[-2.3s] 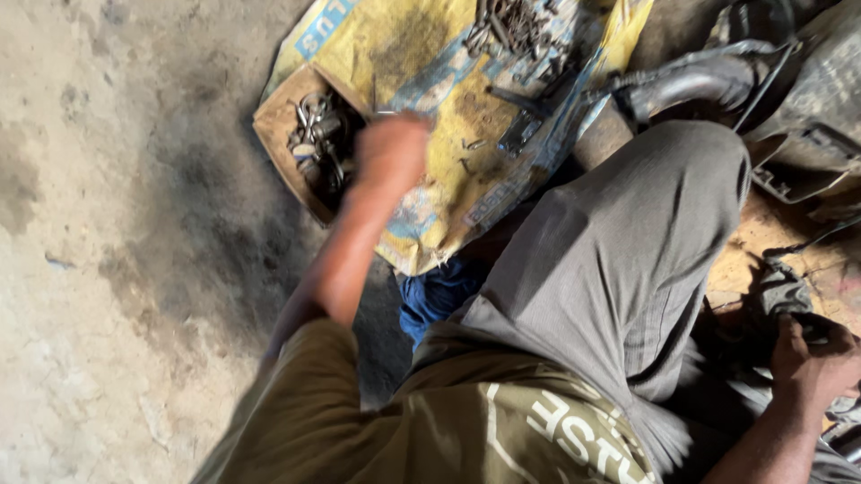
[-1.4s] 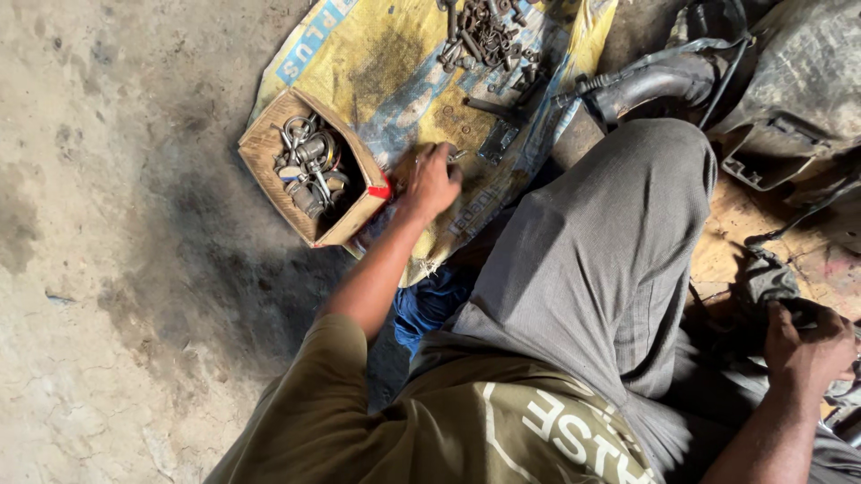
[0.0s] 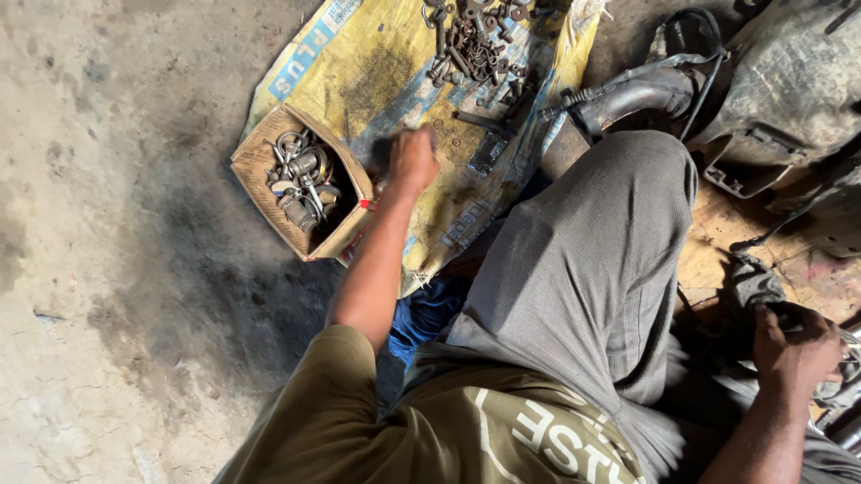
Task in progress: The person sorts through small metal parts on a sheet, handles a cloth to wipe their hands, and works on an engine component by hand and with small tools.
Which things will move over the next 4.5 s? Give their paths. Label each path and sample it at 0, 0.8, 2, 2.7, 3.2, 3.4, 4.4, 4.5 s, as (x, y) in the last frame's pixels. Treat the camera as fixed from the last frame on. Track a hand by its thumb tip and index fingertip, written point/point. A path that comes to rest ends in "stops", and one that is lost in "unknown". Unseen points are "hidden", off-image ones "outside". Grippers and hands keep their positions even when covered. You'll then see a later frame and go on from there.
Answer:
long steel bolt: hidden (438, 32) (456, 53) (459, 86) (360, 122) (297, 172) hidden hidden
thin metal pin: hidden hidden hidden hidden (434, 111) (434, 111) (451, 91) (448, 93)
left hand: (421, 158)/(433, 146) (453, 145)/(457, 127) (483, 69)/(436, 36) (458, 98)/(455, 89) (380, 139)/(373, 119) (313, 186)/(302, 161) (450, 110)/(444, 93) (450, 109)/(440, 98)

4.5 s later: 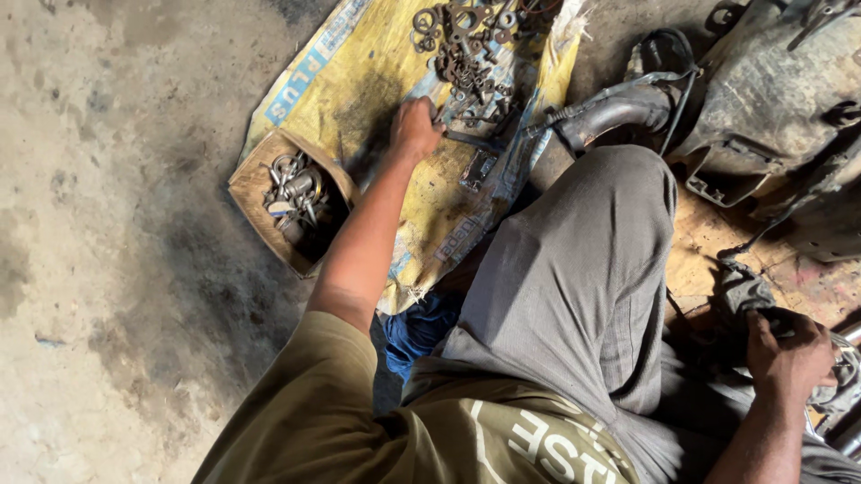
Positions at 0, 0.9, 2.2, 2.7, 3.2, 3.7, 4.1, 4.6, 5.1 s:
left hand: (442, 130)/(432, 119) (391, 138)/(383, 124) (323, 160)/(312, 142) (444, 132)/(435, 123) (454, 141)/(456, 131) (337, 180)/(322, 166) (505, 140)/(527, 76) (506, 76)/(473, 24) (501, 85)/(465, 17)

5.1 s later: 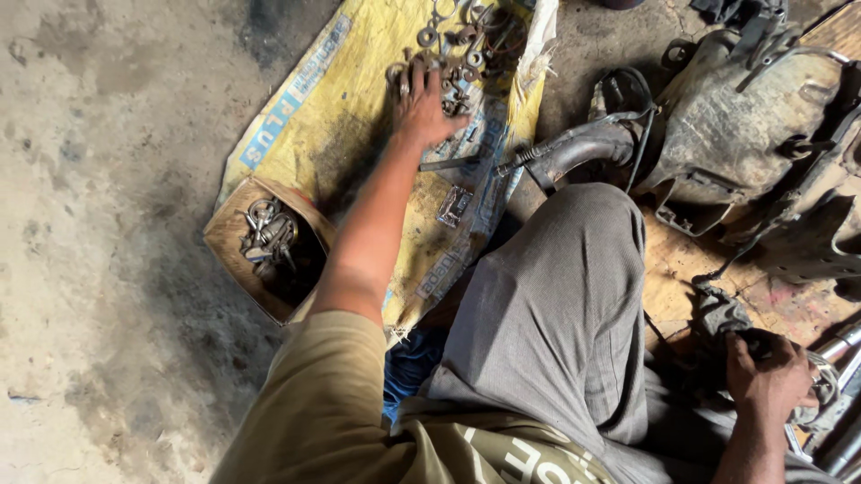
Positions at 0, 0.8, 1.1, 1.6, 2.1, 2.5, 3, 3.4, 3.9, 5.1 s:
handful of washers and bolts: (437, 85) (433, 98) (451, 110) (457, 107) (463, 111) (379, 131) (292, 222) (283, 252) (283, 252) hidden
handful of nuts and screws: hidden hidden hidden hidden (439, 160) (439, 160) (439, 160) (439, 160) (442, 155) (272, 247)
left hand: (471, 121)/(432, 59) (448, 100)/(423, 67) (470, 139)/(443, 83) (462, 134)/(442, 94) (455, 137)/(450, 103) (392, 158)/(378, 147) (297, 224)/(283, 203) (474, 155)/(414, 132) (456, 147)/(452, 120) (298, 223)/(284, 223)
right hand: (730, 342)/(753, 346) (730, 336)/(754, 341) (732, 338)/(759, 343) (727, 336)/(752, 345) (725, 334)/(751, 346) (753, 337)/(767, 337) (738, 336)/(762, 339) (733, 338)/(751, 337) (732, 336)/(750, 335) (740, 338)/(753, 334)

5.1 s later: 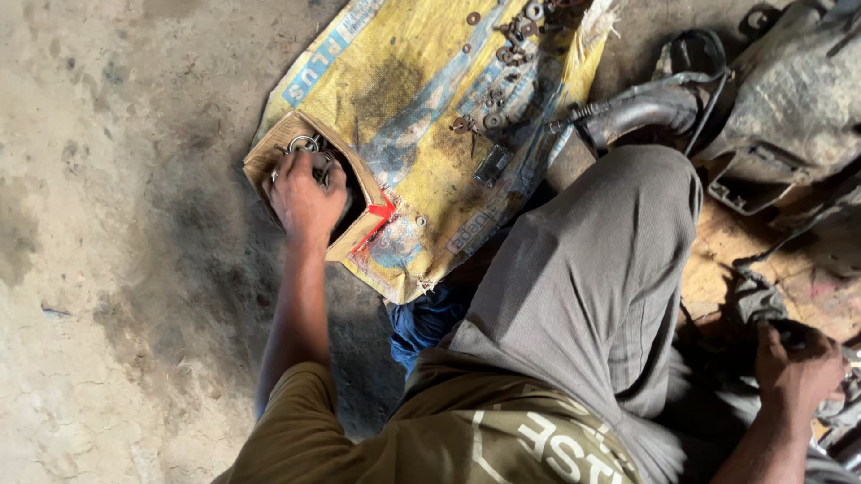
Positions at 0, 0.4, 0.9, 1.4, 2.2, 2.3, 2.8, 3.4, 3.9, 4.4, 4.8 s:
small cluster of rusty fasteners: (463, 125) (463, 125) (463, 125) (463, 125) (463, 125) (463, 125) (457, 118) (422, 124) hidden hidden hidden
left hand: (335, 162)/(322, 161) (417, 220)/(420, 201) (311, 180)/(307, 176) (485, 170)/(506, 156) (323, 180)/(328, 154) (318, 192)/(318, 171) (485, 132)/(470, 101) (435, 144)/(426, 130) (409, 131)/(399, 125) (494, 94)/(498, 92) (495, 100)/(496, 87)

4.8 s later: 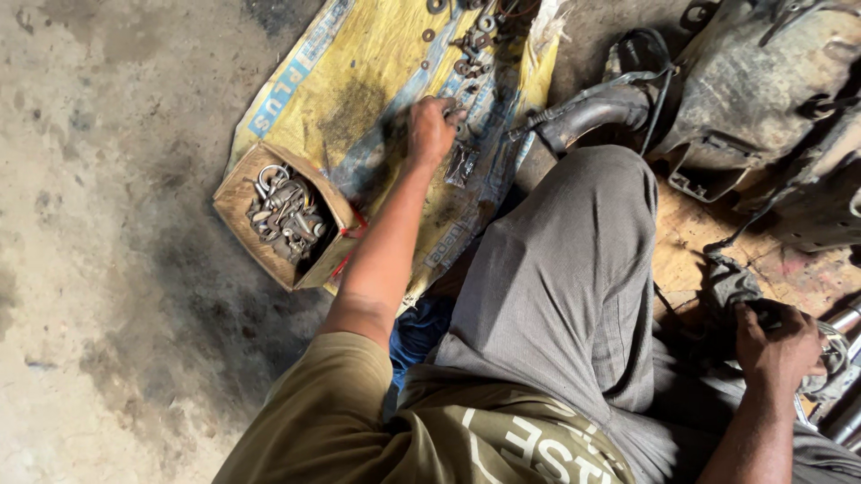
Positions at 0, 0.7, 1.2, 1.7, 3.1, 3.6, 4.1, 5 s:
large flat washer: (455, 135) (455, 135) (455, 135) (455, 135) (439, 139) (426, 141) (413, 142) hidden
left hand: (457, 115)/(457, 103) (457, 119)/(454, 107) (451, 112)/(462, 105) (305, 209)/(304, 199) (449, 146)/(444, 131) (441, 152)/(438, 140) (412, 152)/(417, 141) (312, 199)/(310, 179)

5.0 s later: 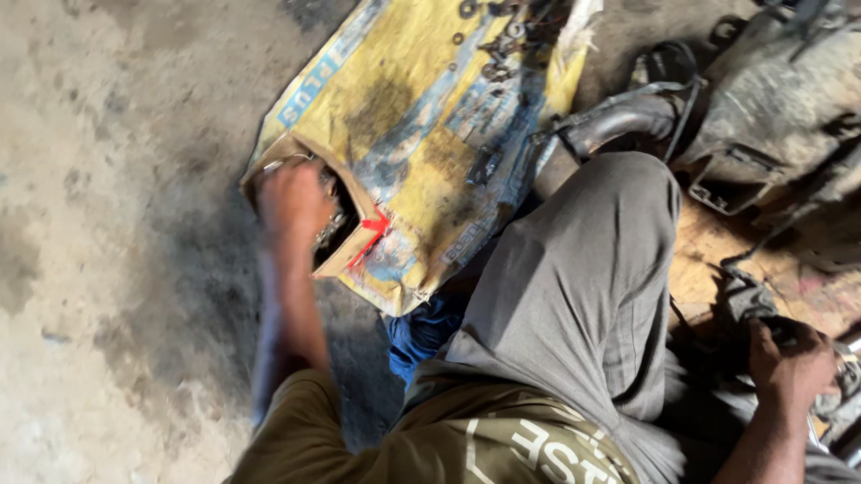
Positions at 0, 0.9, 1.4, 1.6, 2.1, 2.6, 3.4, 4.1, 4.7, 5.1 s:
bunch of washers, clamps and wire: (509, 34) (509, 34) (509, 34) (509, 34) (509, 34) (509, 34) (509, 34) outside (512, 62) (516, 72)
left hand: (333, 187)/(332, 168) (506, 100)/(507, 89) (515, 116)/(510, 105) (485, 140)/(478, 136) (508, 114)/(510, 116) (325, 212)/(318, 197) (554, 85)/(568, 77) (552, 7)/outside (515, 103)/(494, 75) (520, 100)/(485, 58)
right hand: (757, 326)/(780, 329) (754, 327)/(773, 333) (751, 336)/(773, 340) (766, 333)/(786, 339) (766, 330)/(783, 335) (753, 333)/(777, 339) (746, 342)/(791, 345) (748, 334)/(769, 342) (748, 333)/(776, 341) (753, 332)/(775, 337)

